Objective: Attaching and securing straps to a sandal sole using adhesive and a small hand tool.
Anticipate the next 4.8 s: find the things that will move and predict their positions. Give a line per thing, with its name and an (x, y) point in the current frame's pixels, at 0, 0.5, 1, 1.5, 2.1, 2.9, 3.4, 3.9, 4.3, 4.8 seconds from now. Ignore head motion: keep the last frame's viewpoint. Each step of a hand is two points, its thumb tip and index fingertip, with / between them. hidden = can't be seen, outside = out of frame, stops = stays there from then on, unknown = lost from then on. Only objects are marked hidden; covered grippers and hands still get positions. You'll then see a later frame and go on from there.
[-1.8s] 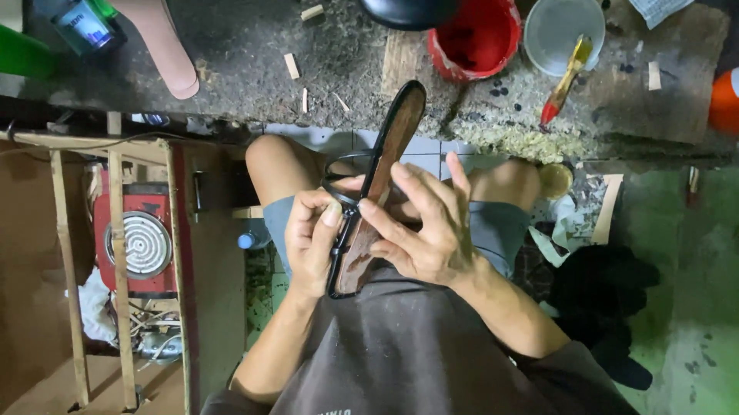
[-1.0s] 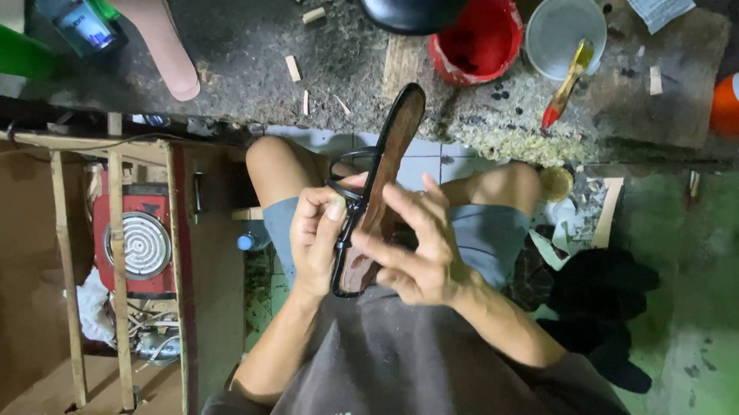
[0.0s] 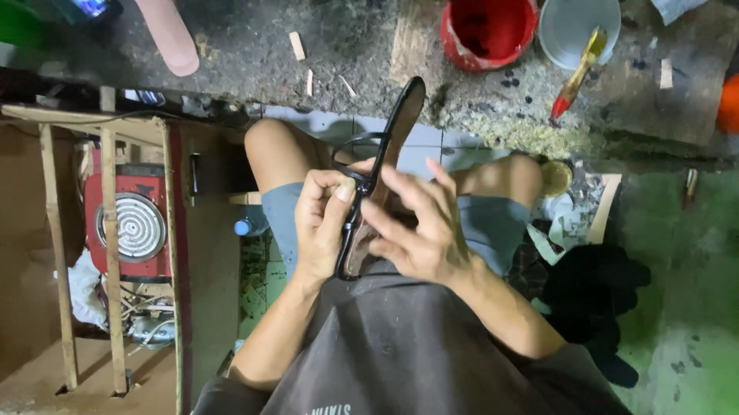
black strappy sandal with brown sole: (376, 179) (375, 180) (381, 170) (382, 163) (376, 164) (373, 175) (381, 187) stops
left hand: (352, 184)/(359, 180) (355, 176)/(360, 175) (348, 171)/(353, 166) (363, 181)/(363, 178) (356, 175)/(357, 170) (331, 177)/(338, 177) (332, 188)/(339, 186) (346, 195)/(352, 194) (358, 196)/(361, 196) (356, 188)/(363, 186)
right hand: (376, 247)/(364, 208) (363, 250)/(359, 217) (402, 234)/(382, 202) (400, 241)/(370, 223) (383, 250)/(362, 216) (383, 213)/(378, 166) (375, 255)/(358, 213) (387, 268)/(370, 226) (376, 231)/(430, 229) (379, 240)/(436, 213)

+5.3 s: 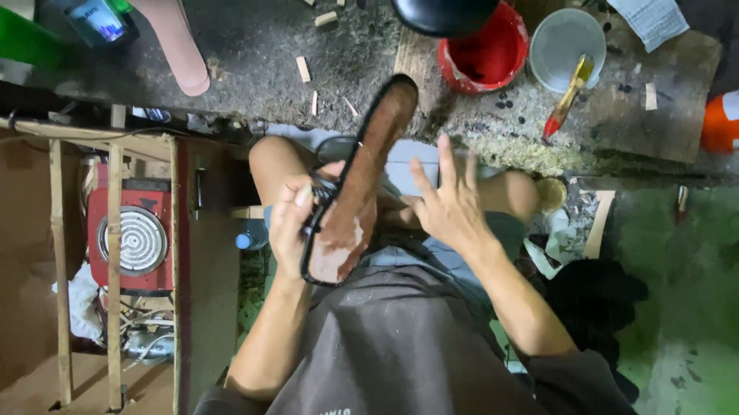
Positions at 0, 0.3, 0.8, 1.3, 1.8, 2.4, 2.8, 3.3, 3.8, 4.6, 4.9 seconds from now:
black strappy sandal with brown sole: (358, 182) (355, 179) (366, 194) (351, 170) (334, 169) (368, 201) (368, 239) (362, 232) (399, 240) (362, 228) (349, 216)
left hand: (302, 192)/(312, 187) (307, 192)/(314, 193) (340, 200)/(345, 200) (301, 199)/(316, 164) (302, 187)/(283, 177) (334, 225)/(330, 230) (332, 258)/(335, 260) (329, 247)/(332, 247) (359, 243)/(366, 246) (341, 218)/(345, 217) (328, 203)/(335, 197)
right hand: (411, 192)/(414, 159) (420, 204)/(457, 159) (384, 201)/(429, 131) (488, 39)/outside (480, 99)/(471, 66) (380, 297)/(354, 255) (369, 334)/(347, 296) (349, 332)/(331, 289) (400, 304)/(374, 275) (361, 292)/(344, 251) (338, 287)/(320, 250)

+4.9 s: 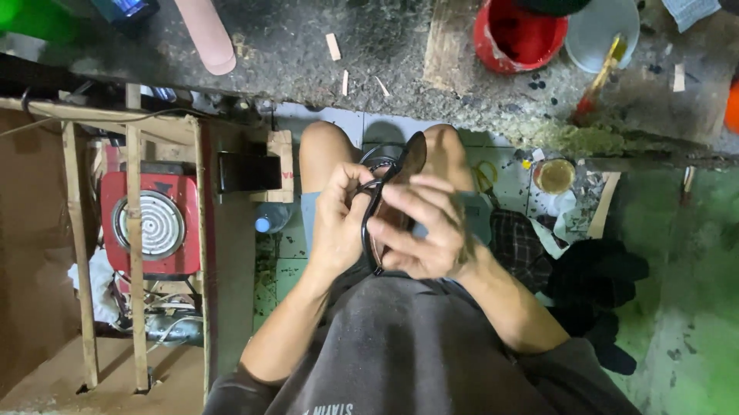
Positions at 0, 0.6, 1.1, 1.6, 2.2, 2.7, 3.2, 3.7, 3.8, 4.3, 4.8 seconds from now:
black strappy sandal with brown sole: (390, 198) (345, 195) (375, 218) (417, 242) (417, 226) (420, 205) (439, 216) (450, 231) (453, 232) (461, 238) (460, 238)
left hand: (368, 186)/(376, 179) (317, 193)/(308, 177) (344, 205)/(346, 194) (400, 212)/(412, 205) (408, 196)/(425, 192) (420, 172)/(434, 172) (443, 179)/(436, 179) (447, 181)/(441, 178) (449, 182)/(443, 177) (453, 179)/(447, 172) (451, 177)/(446, 166)
right hand: (385, 268)/(366, 232) (527, 15)/outside (552, 109)/(520, 101) (434, 281)/(408, 244) (439, 255)/(410, 217) (451, 220)/(422, 191) (443, 231)/(412, 189) (451, 235)/(421, 195) (453, 242)/(422, 202) (458, 236)/(423, 198) (467, 219)/(425, 194)

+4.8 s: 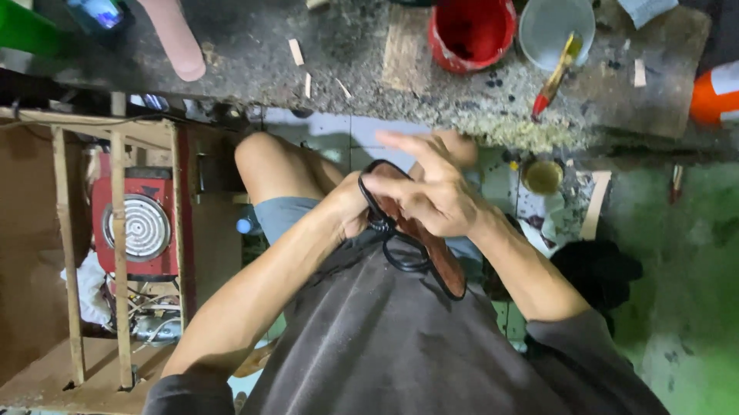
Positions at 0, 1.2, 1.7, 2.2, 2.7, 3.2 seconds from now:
black strappy sandal with brown sole: (412, 229) (400, 221) (372, 197) (334, 155) (354, 156) (354, 170)
left hand: (400, 170)/(398, 160) (385, 159)/(384, 144) (365, 169)/(367, 150) (303, 170)/(295, 155) (317, 161)/(312, 171) (326, 212)/(325, 207)
right hand: (401, 207)/(364, 184) (389, 232)/(360, 201) (389, 198)/(371, 178) (497, 26)/(492, 26) (366, 229)/(342, 198) (359, 242)/(342, 208)

